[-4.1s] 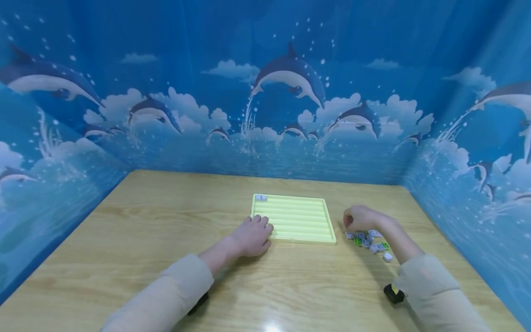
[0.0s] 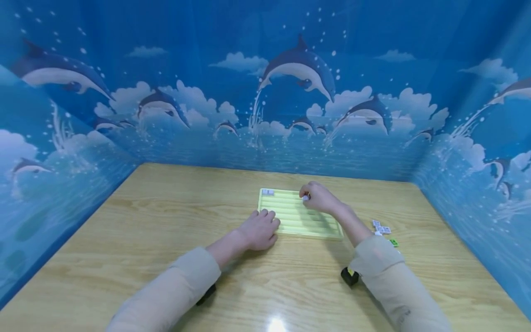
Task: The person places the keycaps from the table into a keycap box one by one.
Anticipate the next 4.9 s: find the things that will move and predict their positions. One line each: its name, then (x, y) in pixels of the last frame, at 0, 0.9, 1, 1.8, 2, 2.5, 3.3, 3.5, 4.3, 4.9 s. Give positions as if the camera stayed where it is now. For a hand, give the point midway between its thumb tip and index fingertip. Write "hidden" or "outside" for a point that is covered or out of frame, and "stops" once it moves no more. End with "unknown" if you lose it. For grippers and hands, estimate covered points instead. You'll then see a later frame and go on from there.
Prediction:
small pale lavender keycap: (304, 198) (292, 194) (292, 194) (282, 191) stops
right hand: (303, 200) (289, 196) (289, 196) (280, 193) stops

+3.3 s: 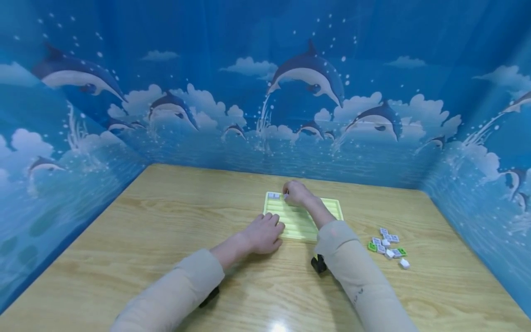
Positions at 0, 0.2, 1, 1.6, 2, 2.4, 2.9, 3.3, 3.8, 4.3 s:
right hand: (285, 197) (286, 197) (284, 197) (286, 198) (285, 198) (283, 199) (283, 196) (294, 199) (307, 206) (328, 211)

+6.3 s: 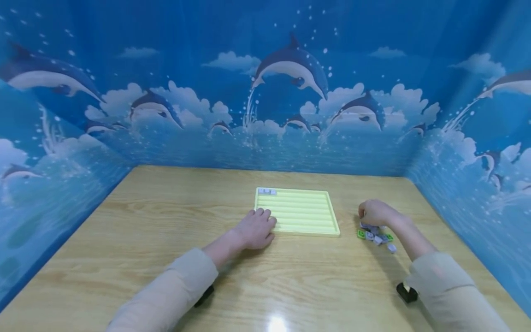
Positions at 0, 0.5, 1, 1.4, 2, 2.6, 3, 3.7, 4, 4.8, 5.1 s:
small pale lavender keycap: (370, 227) (364, 220) (359, 214) (354, 212) (340, 205) (330, 198) (325, 195) (303, 189) (299, 187) (290, 189) (287, 190)
right hand: (362, 222) (359, 226) (358, 217) (353, 213) (338, 206) (327, 198) (321, 196) (301, 189) (297, 189) (288, 191) (285, 192)

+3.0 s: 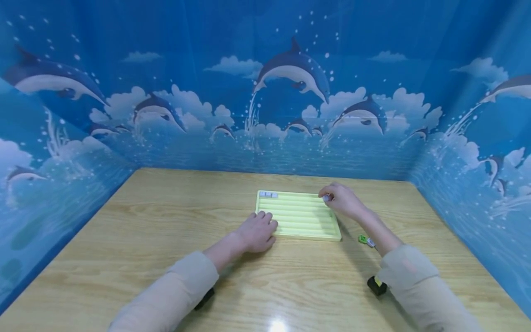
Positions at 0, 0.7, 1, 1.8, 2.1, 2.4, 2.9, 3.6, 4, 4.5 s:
small pale lavender keycap: (326, 198) (304, 192) (300, 191) (291, 193) (287, 193) (283, 194) stops
right hand: (322, 199) (302, 192) (298, 192) (290, 194) (286, 195) (282, 196) (282, 196) (280, 196) (280, 196) (293, 198)

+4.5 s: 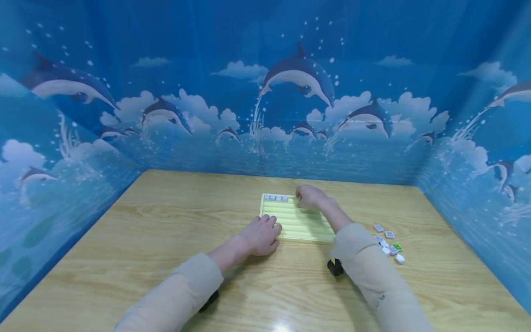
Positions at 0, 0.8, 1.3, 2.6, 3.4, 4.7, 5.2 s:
small pale lavender keycap: (378, 228) (378, 228) (378, 228) (378, 230) (371, 217) (345, 205) (332, 203)
right hand: (297, 201) (323, 211) (350, 215) (375, 229) (372, 218) (342, 205) (329, 205)

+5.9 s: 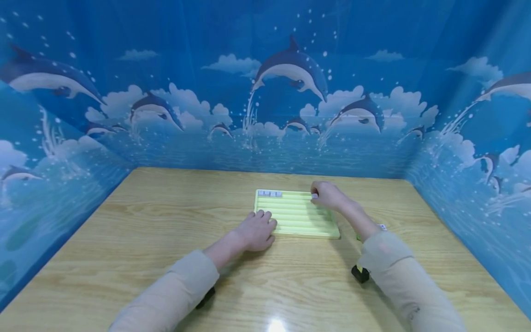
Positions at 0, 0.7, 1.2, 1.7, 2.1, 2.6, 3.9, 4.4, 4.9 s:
small pale lavender keycap: (314, 196) (302, 195) (298, 194) (296, 195) (295, 192) (292, 192) (286, 194) stops
right hand: (312, 198) (297, 198) (295, 196) (295, 196) (294, 194) (290, 195) (284, 196) stops

